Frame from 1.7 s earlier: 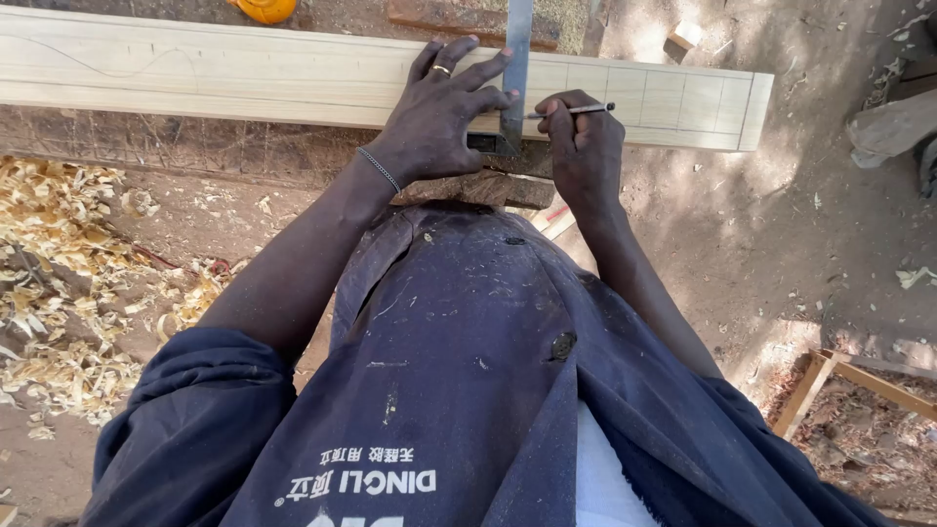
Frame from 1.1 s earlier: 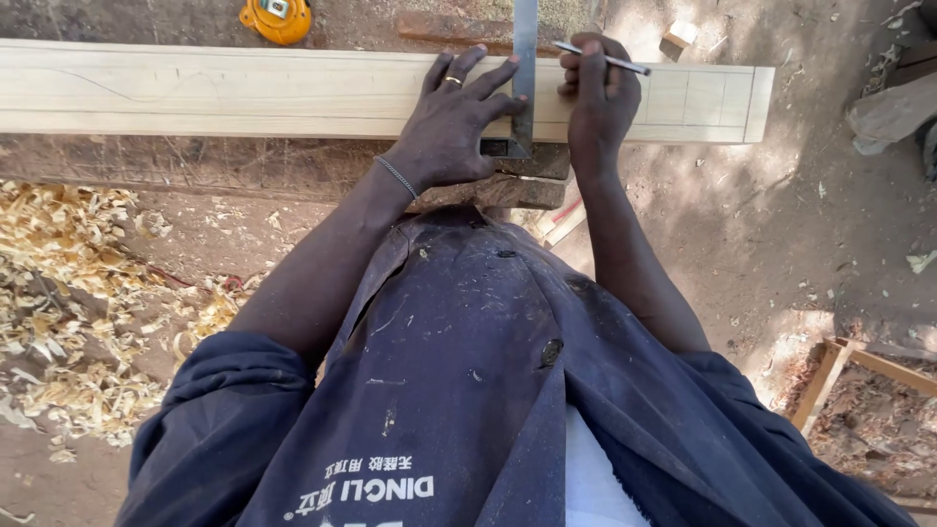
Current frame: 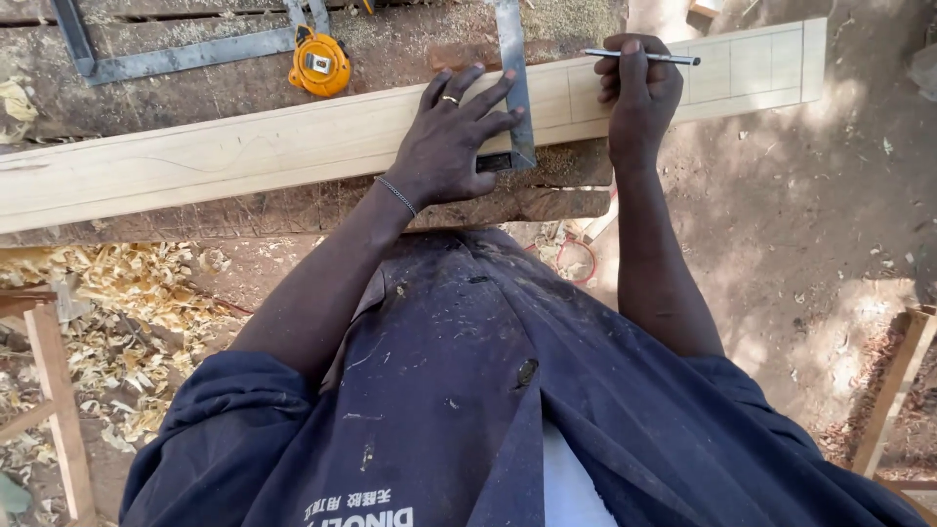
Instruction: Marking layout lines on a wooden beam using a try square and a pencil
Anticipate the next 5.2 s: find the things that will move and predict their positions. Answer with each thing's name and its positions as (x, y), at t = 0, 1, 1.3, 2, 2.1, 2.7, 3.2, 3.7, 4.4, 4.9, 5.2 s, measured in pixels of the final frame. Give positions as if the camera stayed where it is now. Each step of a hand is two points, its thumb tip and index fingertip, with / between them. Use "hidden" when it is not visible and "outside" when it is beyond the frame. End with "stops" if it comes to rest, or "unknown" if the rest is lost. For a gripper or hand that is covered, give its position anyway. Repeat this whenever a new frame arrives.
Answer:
small steel try square with dark stock: (515, 91) (512, 89) (513, 91) (513, 93) (513, 91) (466, 103) (473, 102) stops
slim grey pencil with dark end: (640, 56) (568, 84) (570, 111) (566, 59) (566, 64) (590, 78) (588, 80) (584, 77) (537, 77) (533, 79) (519, 91)
left hand: (488, 181)/(520, 117) (490, 180)/(517, 115) (489, 179)/(513, 121) (495, 181)/(520, 120) (493, 180)/(517, 120) (450, 189)/(472, 131) (456, 189)/(476, 129) stops
right hand: (635, 40)/(609, 48) (556, 72)/(537, 80) (552, 103)/(538, 119) (554, 51)/(537, 66) (554, 58)/(533, 69) (584, 63)/(560, 75) (583, 66)/(558, 76) (578, 62)/(555, 74) (527, 64)/(506, 77) (522, 68)/(504, 79) (507, 81)/(494, 84)

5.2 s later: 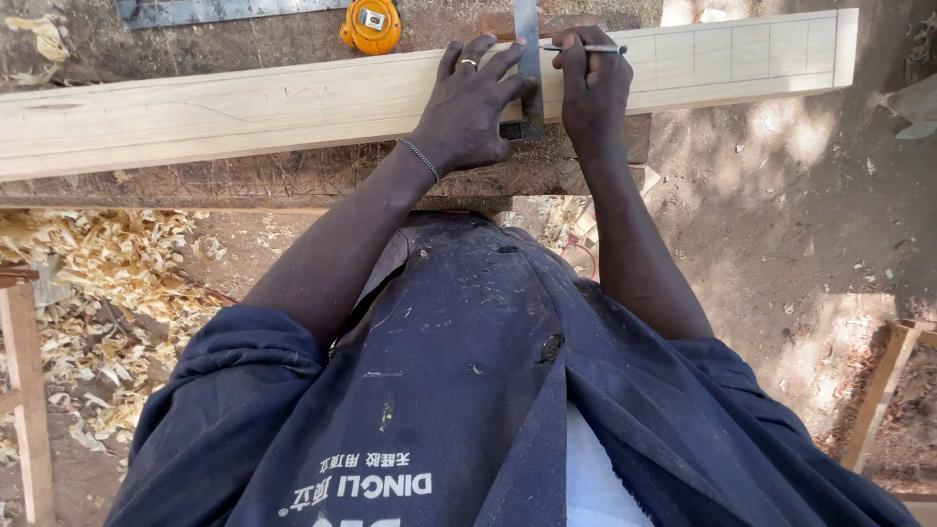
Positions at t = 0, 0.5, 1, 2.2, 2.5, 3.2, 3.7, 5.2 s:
small steel try square with dark stock: (529, 66) (528, 63) (528, 65) (491, 69) (490, 69) (491, 68) (487, 69) (449, 75)
slim grey pencil with dark end: (583, 48) (582, 80) (581, 28) (602, 33) (599, 33) (547, 35) (538, 82) (558, 33)
left hand: (504, 149)/(531, 86) (504, 150)/(528, 91) (505, 154)/(531, 75) (469, 156)/(492, 94) (470, 157)/(493, 93) (471, 156)/(493, 91) (469, 154)/(490, 94) (432, 160)/(453, 99)
right hand: (573, 36)/(555, 42) (564, 73)/(555, 91) (572, 18)/(551, 34) (598, 18)/(575, 30) (594, 18)/(571, 30) (536, 23)/(520, 41) (518, 75)/(511, 93) (553, 18)/(530, 31)

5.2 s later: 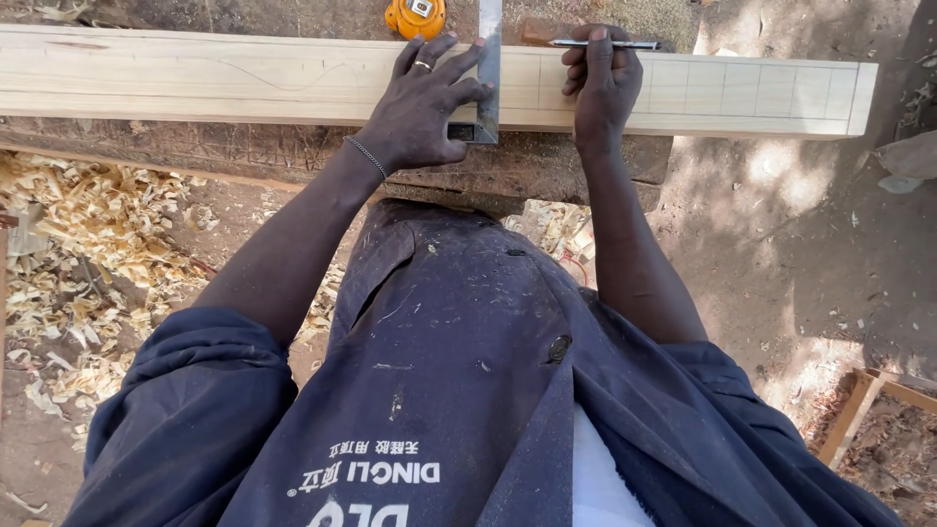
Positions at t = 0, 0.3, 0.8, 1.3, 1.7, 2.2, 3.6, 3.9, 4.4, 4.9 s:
small steel try square with dark stock: (489, 70) (489, 70) (488, 70) (487, 71) (486, 69) (483, 67) (441, 66) stops
slim grey pencil with dark end: (603, 44) (601, 45) (553, 41) (536, 62) (533, 87) (562, 34) (551, 36) (511, 48) (503, 49) (500, 49)
left hand: (460, 152)/(489, 94) (460, 153)/(491, 94) (459, 150)/(487, 96) (460, 149)/(486, 99) (461, 150)/(485, 92) (460, 148)/(487, 97) (418, 152)/(445, 95) stops
right hand: (602, 29)/(576, 39) (599, 30)/(574, 40) (545, 26)/(522, 41) (520, 52)/(508, 66) (515, 81)/(504, 96) (558, 21)/(537, 25) (545, 18)/(525, 32) (503, 31)/(481, 46) (494, 32)/(475, 46) (490, 33)/(472, 44)

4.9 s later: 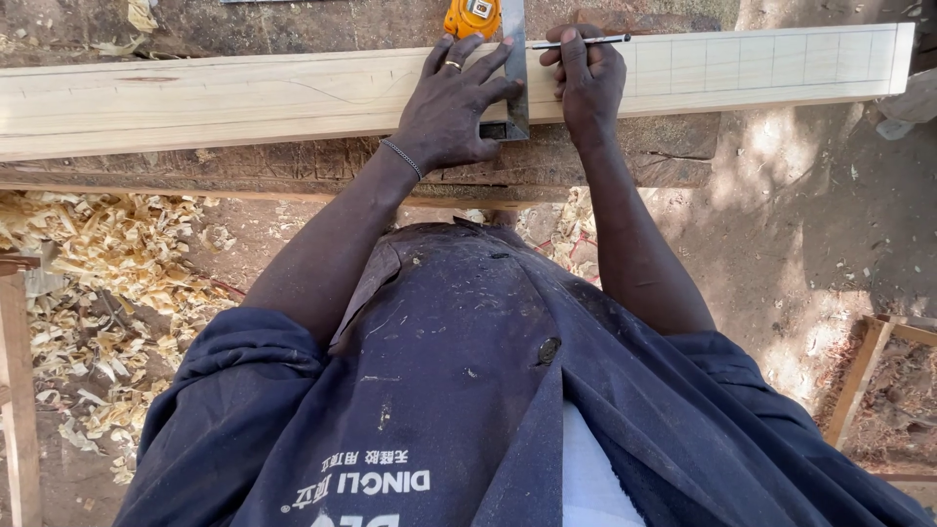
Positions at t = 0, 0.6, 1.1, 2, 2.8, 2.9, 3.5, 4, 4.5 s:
small steel try square with dark stock: (515, 67) (511, 59) (510, 62) (511, 58) (473, 65) stops
slim grey pencil with dark end: (580, 42) (564, 82) (564, 33) (581, 53) (579, 54) (579, 54) (540, 38) (526, 48) (525, 71)
left hand: (499, 151)/(519, 87) (495, 153)/(517, 87) (494, 149)/(513, 86) (496, 155)/(517, 86) (455, 151)/(479, 93) stops
right hand: (572, 27)/(549, 40) (549, 72)/(535, 82) (552, 24)/(533, 42) (580, 40)/(558, 39) (575, 41)/(552, 46) (575, 41)/(552, 46) (533, 23)/(513, 37) (510, 39)/(495, 56) (513, 72)/(497, 85)

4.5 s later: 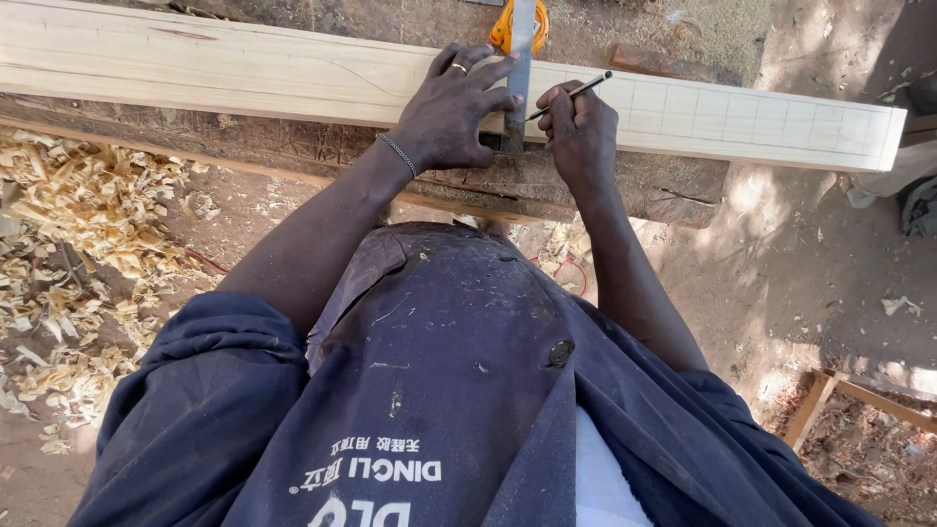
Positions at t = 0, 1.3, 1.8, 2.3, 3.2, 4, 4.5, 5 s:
small steel try square with dark stock: (518, 81) (480, 79) stops
slim grey pencil with dark end: (570, 97) (583, 62) (548, 56) (545, 55) (551, 57) (548, 62) stops
left hand: (485, 159)/(514, 107) (453, 155)/(480, 104) (454, 158)/(481, 103) (451, 161)/(473, 105) (460, 164)/(490, 97) (456, 160)/(481, 102) (453, 160)/(477, 103) (463, 158)/(483, 96)
right hand: (558, 95)/(541, 105) (583, 47)/(556, 56) (544, 40)/(520, 53) (540, 42)/(517, 53) (546, 41)/(522, 55) (542, 48)/(519, 57) stops

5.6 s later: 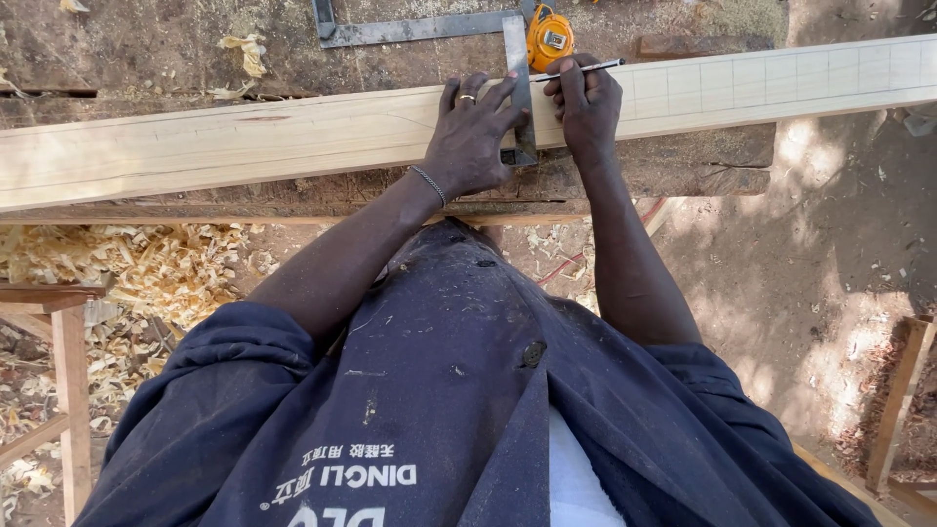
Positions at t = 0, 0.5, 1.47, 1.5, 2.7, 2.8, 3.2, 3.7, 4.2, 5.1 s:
small steel try square with dark stock: (520, 94) (519, 93) (474, 97) (477, 96) (484, 96) (484, 96) (484, 96) (483, 96) (480, 94) (445, 100)
slim grey pencil with dark end: (577, 72) (572, 117) (584, 65) (585, 66) (579, 68) (579, 68) (573, 69) (542, 76) (529, 105) (550, 86)
left hand: (503, 178)/(529, 105) (508, 171)/(522, 120) (469, 182)/(483, 122) (470, 183)/(484, 122) (468, 180)/(489, 121) (466, 178)/(488, 122) (468, 180)/(489, 122) (469, 177)/(490, 118) (474, 172)/(481, 132) (437, 183)/(452, 127)
right hand: (571, 60)/(551, 72) (561, 111)/(543, 125) (582, 53)/(557, 62) (582, 53)/(557, 62) (575, 54)/(552, 66) (576, 54)/(553, 66) (568, 56)/(547, 68) (533, 62)/(513, 76) (515, 101)/(501, 119) (545, 75)/(524, 79)

